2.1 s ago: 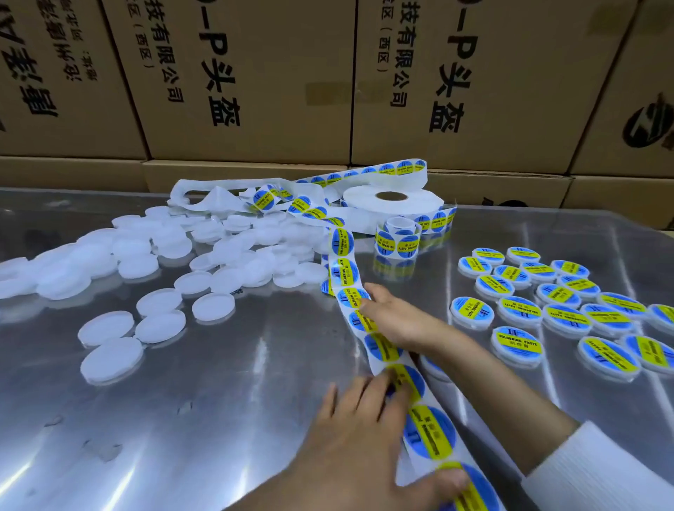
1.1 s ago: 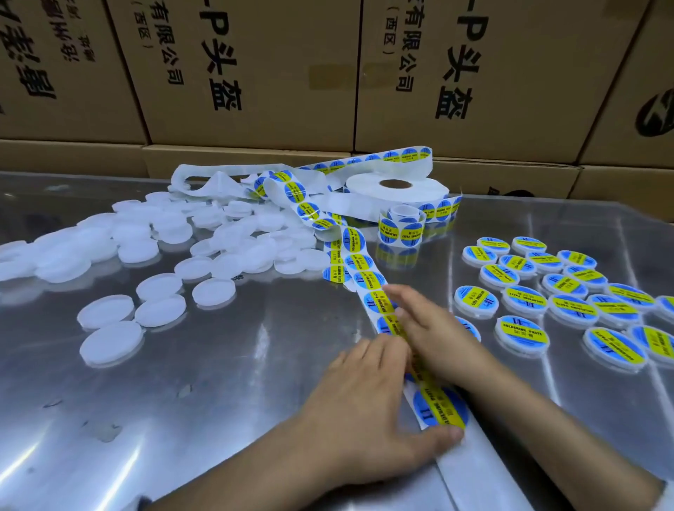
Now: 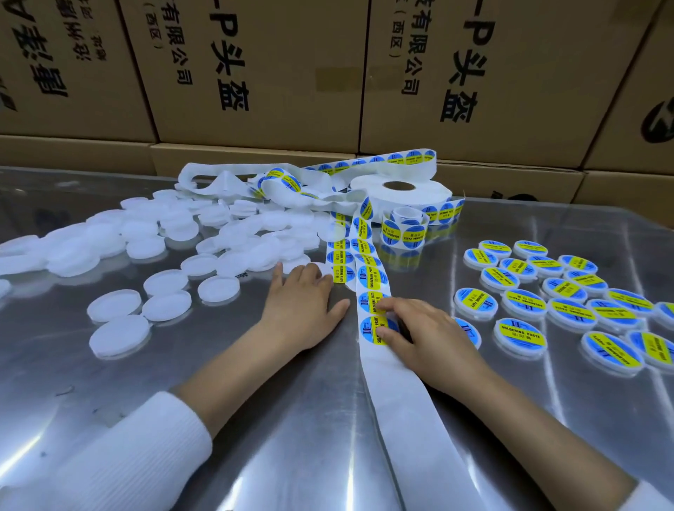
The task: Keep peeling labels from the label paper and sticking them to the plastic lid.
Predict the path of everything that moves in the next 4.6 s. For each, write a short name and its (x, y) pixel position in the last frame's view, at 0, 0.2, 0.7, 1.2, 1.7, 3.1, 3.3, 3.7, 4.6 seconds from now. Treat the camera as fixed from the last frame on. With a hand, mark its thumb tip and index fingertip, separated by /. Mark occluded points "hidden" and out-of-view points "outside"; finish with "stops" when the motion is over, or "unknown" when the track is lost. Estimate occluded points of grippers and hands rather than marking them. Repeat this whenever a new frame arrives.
long label backing strip: (374, 306) (373, 308) (375, 311) (378, 313) (380, 310) (391, 357) stops
round plastic lid: (318, 271) (328, 311) (315, 308) (315, 308) (315, 308) (370, 309) (371, 311) (373, 312) (371, 317)
round blue and yellow label: (377, 330) (376, 329) (380, 319) (388, 335) (398, 262) (373, 308) (373, 309) (375, 311) (372, 316)
left hand: (348, 295)/(332, 276) (347, 309)/(336, 302) (384, 336)/(378, 299) (390, 346)/(384, 313) (386, 351)/(381, 309) (386, 342)/(373, 245) (388, 343)/(375, 245) (396, 345)/(374, 244) (401, 346)/(374, 246)
right hand: (376, 324)/(374, 301) (376, 321)/(375, 289) (377, 327)/(374, 301) (390, 299)/(390, 319) (425, 256)/(401, 263) (389, 297)/(370, 301) (388, 298)/(370, 303) (389, 302)/(373, 306) (377, 304)/(384, 267)

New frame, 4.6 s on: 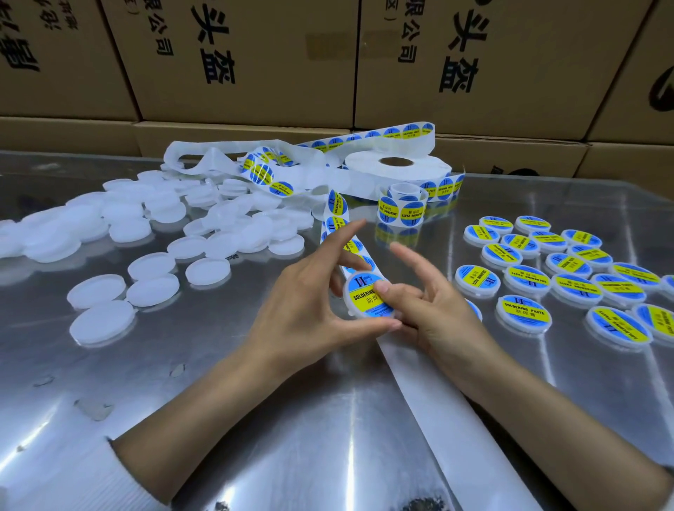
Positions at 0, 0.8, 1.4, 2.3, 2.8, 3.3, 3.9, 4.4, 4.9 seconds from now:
long label backing strip: (392, 346) (392, 346) (377, 297) (382, 300) (368, 290) (376, 292) (376, 296) (369, 298) (386, 286)
round plastic lid: (369, 296) (399, 292) (395, 273) (462, 256) stops
round blue and yellow label: (370, 295) (402, 293) (395, 270) (462, 253) stops
round plastic lid: (209, 272) (209, 272) (209, 272) (209, 272) (201, 272) (285, 279) (332, 322) (331, 328) (331, 328)
round blue and yellow label: hidden hidden (391, 313) (384, 299) (369, 287) (377, 290) (377, 294) (377, 301) (335, 248)
round blue and yellow label: hidden hidden (370, 287) (364, 266) (364, 266) (364, 266) (364, 266) (356, 287) (372, 248)
lid with blue and yellow label: (477, 279) (477, 279) (477, 279) (494, 281) stops
left hand: (401, 326)/(371, 220) (390, 304)/(407, 269) (401, 350)/(406, 337) (390, 336)/(394, 312) (296, 278)/(271, 261) (292, 278)/(283, 286) (340, 285)/(342, 282) (368, 303)/(373, 298) (323, 242)/(324, 251)
right hand: (375, 283)/(381, 243) (407, 256)/(370, 287) (412, 257)/(411, 282) (423, 258)/(421, 247) (384, 307)/(366, 287) (384, 305)/(375, 283) (375, 306)/(378, 272) (368, 307)/(369, 275) (382, 303)/(396, 244)

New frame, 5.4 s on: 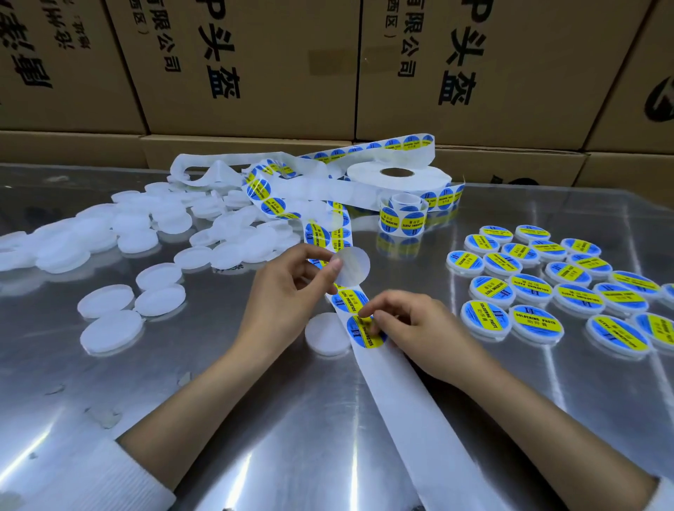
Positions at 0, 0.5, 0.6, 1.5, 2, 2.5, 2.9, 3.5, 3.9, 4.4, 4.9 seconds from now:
long label backing strip: (360, 321) (373, 284) (403, 347) stops
round plastic lid: (327, 333) (327, 330) (327, 330) (326, 326) (345, 290) (361, 295) (366, 299) (367, 300) (366, 308) (372, 309) (396, 302)
round blue and yellow label: (351, 267) (392, 308) (387, 300) (384, 301) (384, 281) (367, 292) (369, 297) (370, 298) (368, 307) (374, 307) (399, 300)
left hand: (337, 261)/(335, 265) (373, 298)/(370, 318) (370, 296)/(372, 313) (352, 351)/(342, 292) (361, 319)/(354, 263) (386, 322)/(364, 267) (389, 325)/(367, 270) (396, 327)/(362, 274) (393, 336)/(361, 283) (405, 332)/(372, 282) (397, 311)/(408, 277)
right hand: (375, 311)/(359, 317) (389, 304)/(378, 288) (401, 283)/(389, 285) (391, 290)/(379, 295) (401, 276)/(397, 283) (389, 292)/(383, 296) (386, 296)/(380, 304) (376, 296)/(381, 306) (368, 306)/(379, 310) (369, 286)/(381, 338) (404, 268)/(391, 327)

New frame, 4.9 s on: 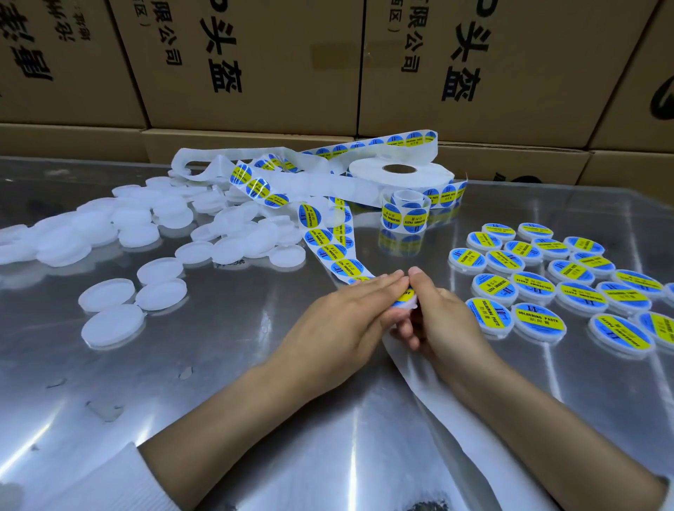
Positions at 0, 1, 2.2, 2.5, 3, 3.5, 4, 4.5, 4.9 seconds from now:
long label backing strip: (400, 353) (400, 353) (371, 310) (374, 307) (365, 308) (375, 307) (376, 308) (383, 297) (353, 313)
round plastic lid: (400, 298) (401, 282) (442, 280) (487, 281) stops
round blue and yellow label: (402, 296) (401, 280) (442, 277) (487, 278) stops
round plastic lid: (286, 256) (286, 256) (286, 256) (286, 256) (301, 267) (323, 291) (326, 311) (329, 330) (329, 330)
round blue and yellow label: hidden hidden (365, 302) (371, 299) (367, 306) (375, 303) (380, 305) (348, 256) (350, 259)
round blue and yellow label: hidden hidden (352, 278) (352, 278) (352, 278) (359, 286) (358, 300) (367, 263) (349, 302)
lid with blue and yellow label: (494, 288) (494, 288) (494, 288) (533, 299) stops
left hand: (400, 308)/(411, 274) (396, 343)/(381, 298) (354, 312)/(369, 294) (360, 315)/(374, 290) (312, 286)/(301, 272) (321, 261)/(318, 267) (378, 324)/(374, 298) (331, 258)/(334, 256) (336, 260)/(337, 261)
right hand: (407, 265)/(394, 323) (408, 270)/(403, 294) (413, 295)/(429, 273) (389, 290)/(378, 268) (372, 320)/(367, 290) (380, 316)/(372, 285) (385, 313)/(375, 294) (385, 315)/(393, 262) (377, 321)/(364, 306)

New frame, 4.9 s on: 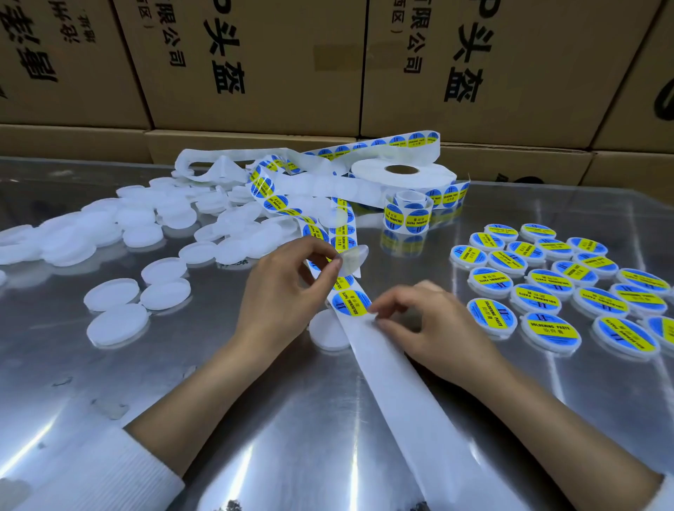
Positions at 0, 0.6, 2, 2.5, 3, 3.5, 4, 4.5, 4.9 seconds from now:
long label backing strip: (356, 313) (378, 337) stops
round plastic lid: (330, 330) (330, 330) (347, 280) (367, 293) (370, 293) (370, 288) (392, 306) (405, 304) (394, 287)
round blue and yellow label: (353, 259) (384, 279) (384, 274) (373, 291) (374, 293) (372, 287) (392, 303) (406, 303) (392, 284)
left hand: (339, 261)/(340, 261) (366, 282)/(356, 283) (360, 307)/(353, 253) (388, 322)/(374, 264) (396, 322)/(376, 268) (399, 310)/(369, 262) (412, 328)/(388, 273) (421, 325)/(412, 264) (398, 316)/(416, 302)
right hand: (380, 321)/(367, 306) (401, 270)/(382, 302) (403, 276)/(390, 276) (388, 285)/(382, 294) (381, 286)/(386, 298) (375, 283)/(386, 281) (368, 305)/(366, 314) (415, 251)/(393, 309) (407, 258)/(393, 311)

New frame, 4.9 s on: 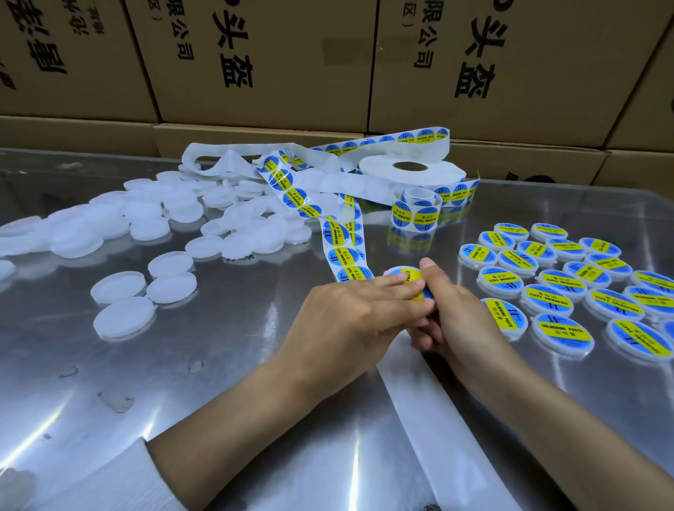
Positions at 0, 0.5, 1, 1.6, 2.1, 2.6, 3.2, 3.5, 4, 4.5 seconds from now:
long label backing strip: (395, 348) (395, 348) (395, 348) (385, 313) (385, 315) (392, 315) (381, 315) stops
round plastic lid: (406, 284) (431, 295) (433, 299) (463, 295) (463, 295) (463, 295) (463, 295) (463, 295) hidden hidden
round blue and yellow label: (406, 281) (431, 292) (433, 297) (464, 293) (464, 293) (464, 293) (464, 293) (464, 293) hidden hidden
round blue and yellow label: (369, 302) (369, 302) (369, 302) (386, 310) (384, 313) (388, 307) (367, 290) (355, 257) (395, 286) (405, 273)
round plastic lid: (118, 288) (115, 287) (186, 268) (234, 274) (280, 280) stops
round plastic lid: (171, 264) (166, 261) (222, 273) (330, 283) (324, 277) (324, 277) hidden hidden hidden hidden
round plastic lid: (172, 288) hidden hidden (321, 320) hidden hidden hidden (317, 315) hidden hidden
round plastic lid: (124, 317) (120, 320) (159, 304) (249, 314) (257, 316) stops
left hand: (407, 314)/(426, 301) (242, 267)/(182, 238) (256, 269)/(226, 250) (344, 292)/(332, 263) (391, 326)/(381, 305) (383, 308)/(373, 314) (351, 277)/(353, 289) (340, 247)/(342, 254) (391, 311)/(383, 272) (359, 292)/(356, 282)
right hand: (417, 256)/(403, 309) (439, 281)/(438, 292) (438, 290)/(436, 284) (395, 311)/(390, 284) (383, 322)/(378, 285) (380, 317)/(377, 301) (379, 340)/(386, 272) (386, 306)/(388, 293) (410, 277)/(402, 284) (418, 269)/(414, 276)

